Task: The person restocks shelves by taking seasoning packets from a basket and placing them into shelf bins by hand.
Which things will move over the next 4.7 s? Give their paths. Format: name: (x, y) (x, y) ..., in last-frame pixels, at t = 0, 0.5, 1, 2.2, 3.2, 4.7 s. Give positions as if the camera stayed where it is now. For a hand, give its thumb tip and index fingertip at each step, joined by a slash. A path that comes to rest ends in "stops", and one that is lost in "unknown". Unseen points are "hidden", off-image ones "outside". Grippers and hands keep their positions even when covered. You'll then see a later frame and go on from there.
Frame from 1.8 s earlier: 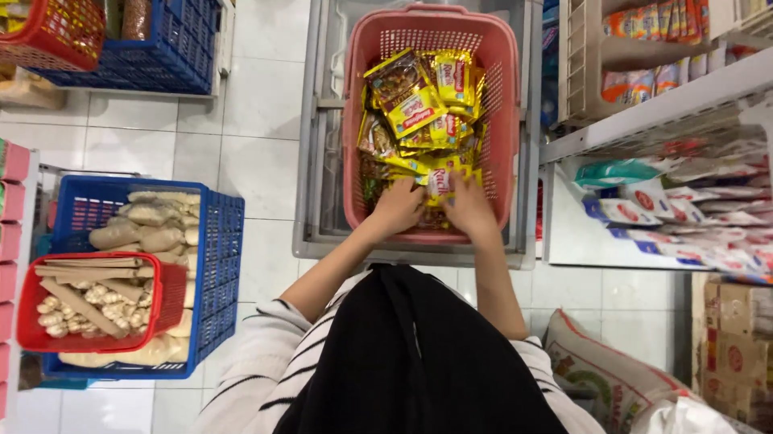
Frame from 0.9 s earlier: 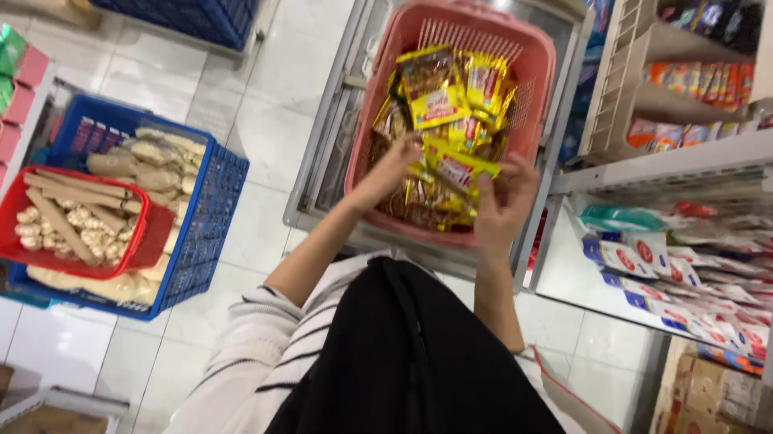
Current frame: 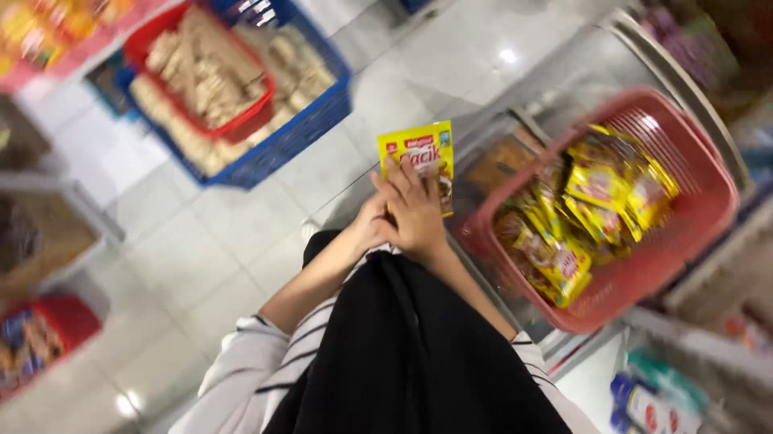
yellow Racik seasoning packet: (418, 166) (213, 225) (136, 215) outside hidden outside
left hand: (392, 198)/(410, 181) (232, 213)/(267, 191) (143, 221)/(176, 192) outside outside outside/(122, 433)
right hand: (377, 219)/(382, 179) (255, 223)/(247, 182) (200, 171)/(193, 151) outside outside outside

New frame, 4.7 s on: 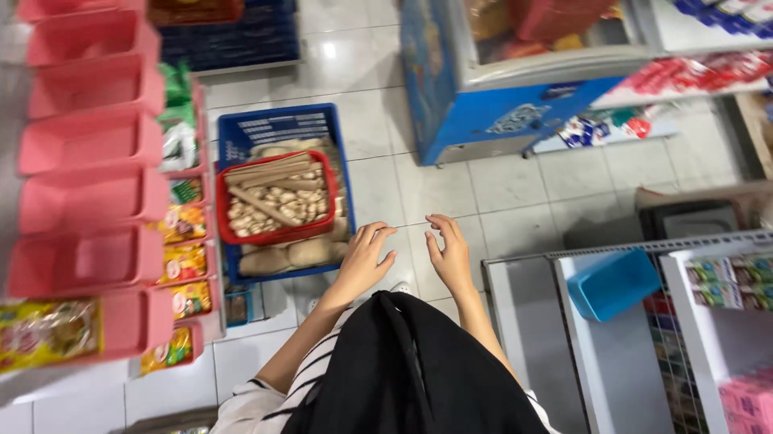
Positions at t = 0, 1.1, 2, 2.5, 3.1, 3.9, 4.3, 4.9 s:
yellow Racik seasoning packet: hidden hidden outside (584, 3) outside (522, 84) (483, 143) (450, 249)
left hand: (394, 255)/(394, 231) (531, 150)/(533, 129) (579, 12)/outside (578, 35)/(574, 23) outside (522, 93)/(521, 88) (473, 157)/(474, 139) (460, 272)/(449, 253)
right hand: (427, 234)/(428, 218) (550, 158)/(551, 144) outside (588, 1)/outside outside (577, 5)/(573, 2) (490, 127)/(466, 97) (469, 220)/(455, 224)

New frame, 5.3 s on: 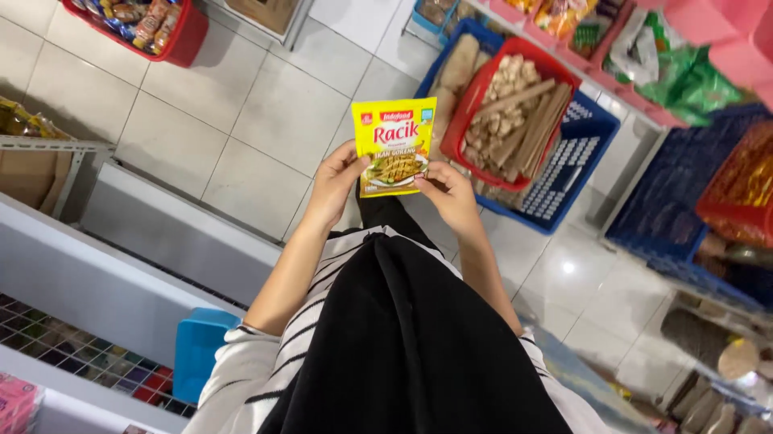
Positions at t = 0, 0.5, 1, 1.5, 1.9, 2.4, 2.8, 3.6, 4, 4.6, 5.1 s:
yellow Racik seasoning packet: (394, 147) (379, 57) outside hidden hidden hidden outside stops
left hand: (368, 159)/(374, 142) (342, 101)/(344, 80) outside outside outside (353, 3)/outside (333, 102)/(348, 101) (299, 303)/(308, 312) (282, 350)/(289, 364) (358, 431)/outside outside
right hand: (418, 182)/(417, 171) (400, 112)/(411, 109) (405, 7)/(412, 1) (430, 22)/(425, 33) (399, 27)/(400, 30) (363, 18)/outside (358, 156)/(372, 146) (301, 313)/(315, 312) (281, 359)/(293, 362) outside outside

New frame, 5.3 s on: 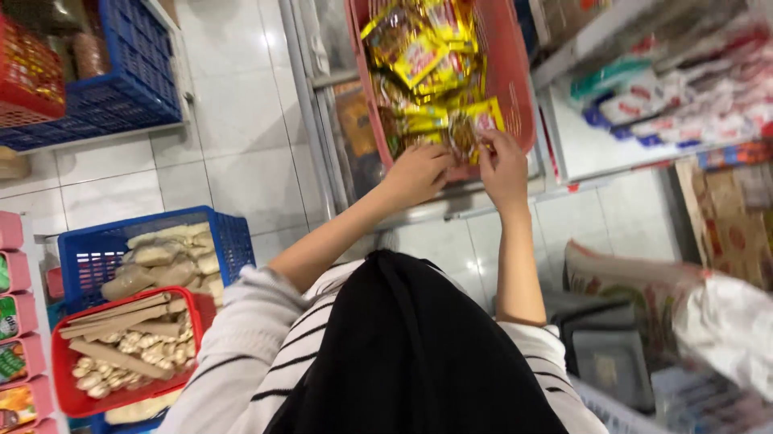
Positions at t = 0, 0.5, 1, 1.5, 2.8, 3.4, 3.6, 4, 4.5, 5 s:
yellow Racik seasoning packet: (475, 128) (455, 117) (414, 176) (249, 374) outside outside outside outside hidden hidden
left hand: (443, 177)/(453, 165) (439, 151)/(445, 113) (424, 194)/(404, 150) (287, 347)/(288, 328) outside outside outside outside outside outside
right hand: (483, 147)/(481, 130) (468, 136)/(459, 116) (436, 180)/(439, 155) (223, 360)/(216, 358) outside outside outside outside outside outside

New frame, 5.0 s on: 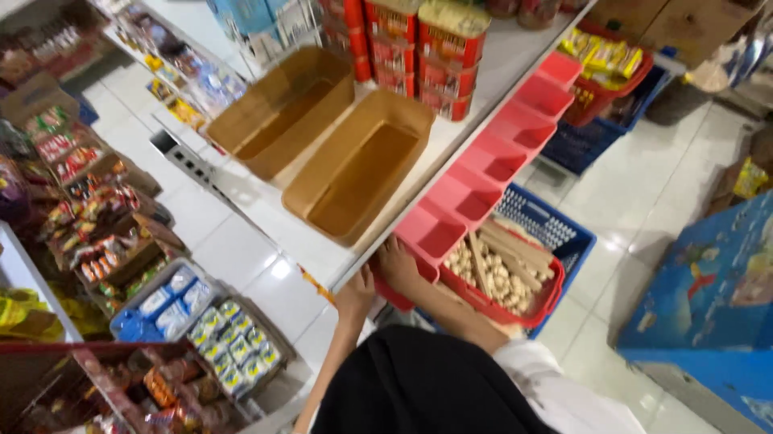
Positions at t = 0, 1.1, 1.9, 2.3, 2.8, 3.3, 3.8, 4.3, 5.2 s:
left hand: (368, 268)/(363, 262) outside outside outside outside outside outside outside outside
right hand: (378, 259)/(379, 240) outside outside outside outside outside outside outside outside

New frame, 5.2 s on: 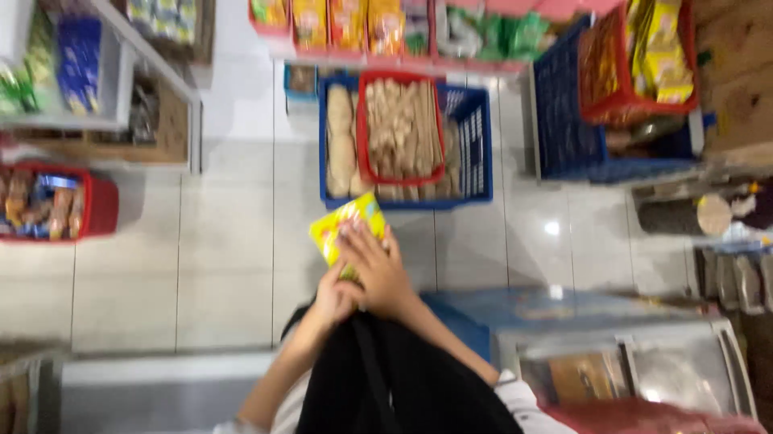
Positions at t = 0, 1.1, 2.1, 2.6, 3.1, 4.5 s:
yellow Racik seasoning packet: (350, 235) (276, 217) (300, 37) (318, 51) (315, 51) (280, 72)
left hand: (341, 256)/(361, 238) (300, 242)/(308, 223) (308, 89)/(310, 59) (336, 94)/(333, 89) (325, 100)/(334, 93) (332, 361)/(353, 358)
right hand: (336, 289)/(338, 243) (314, 238)/(319, 222) (345, 70)/(342, 59) (351, 101)/(351, 80) (331, 165)/(344, 153) (337, 388)/(349, 386)

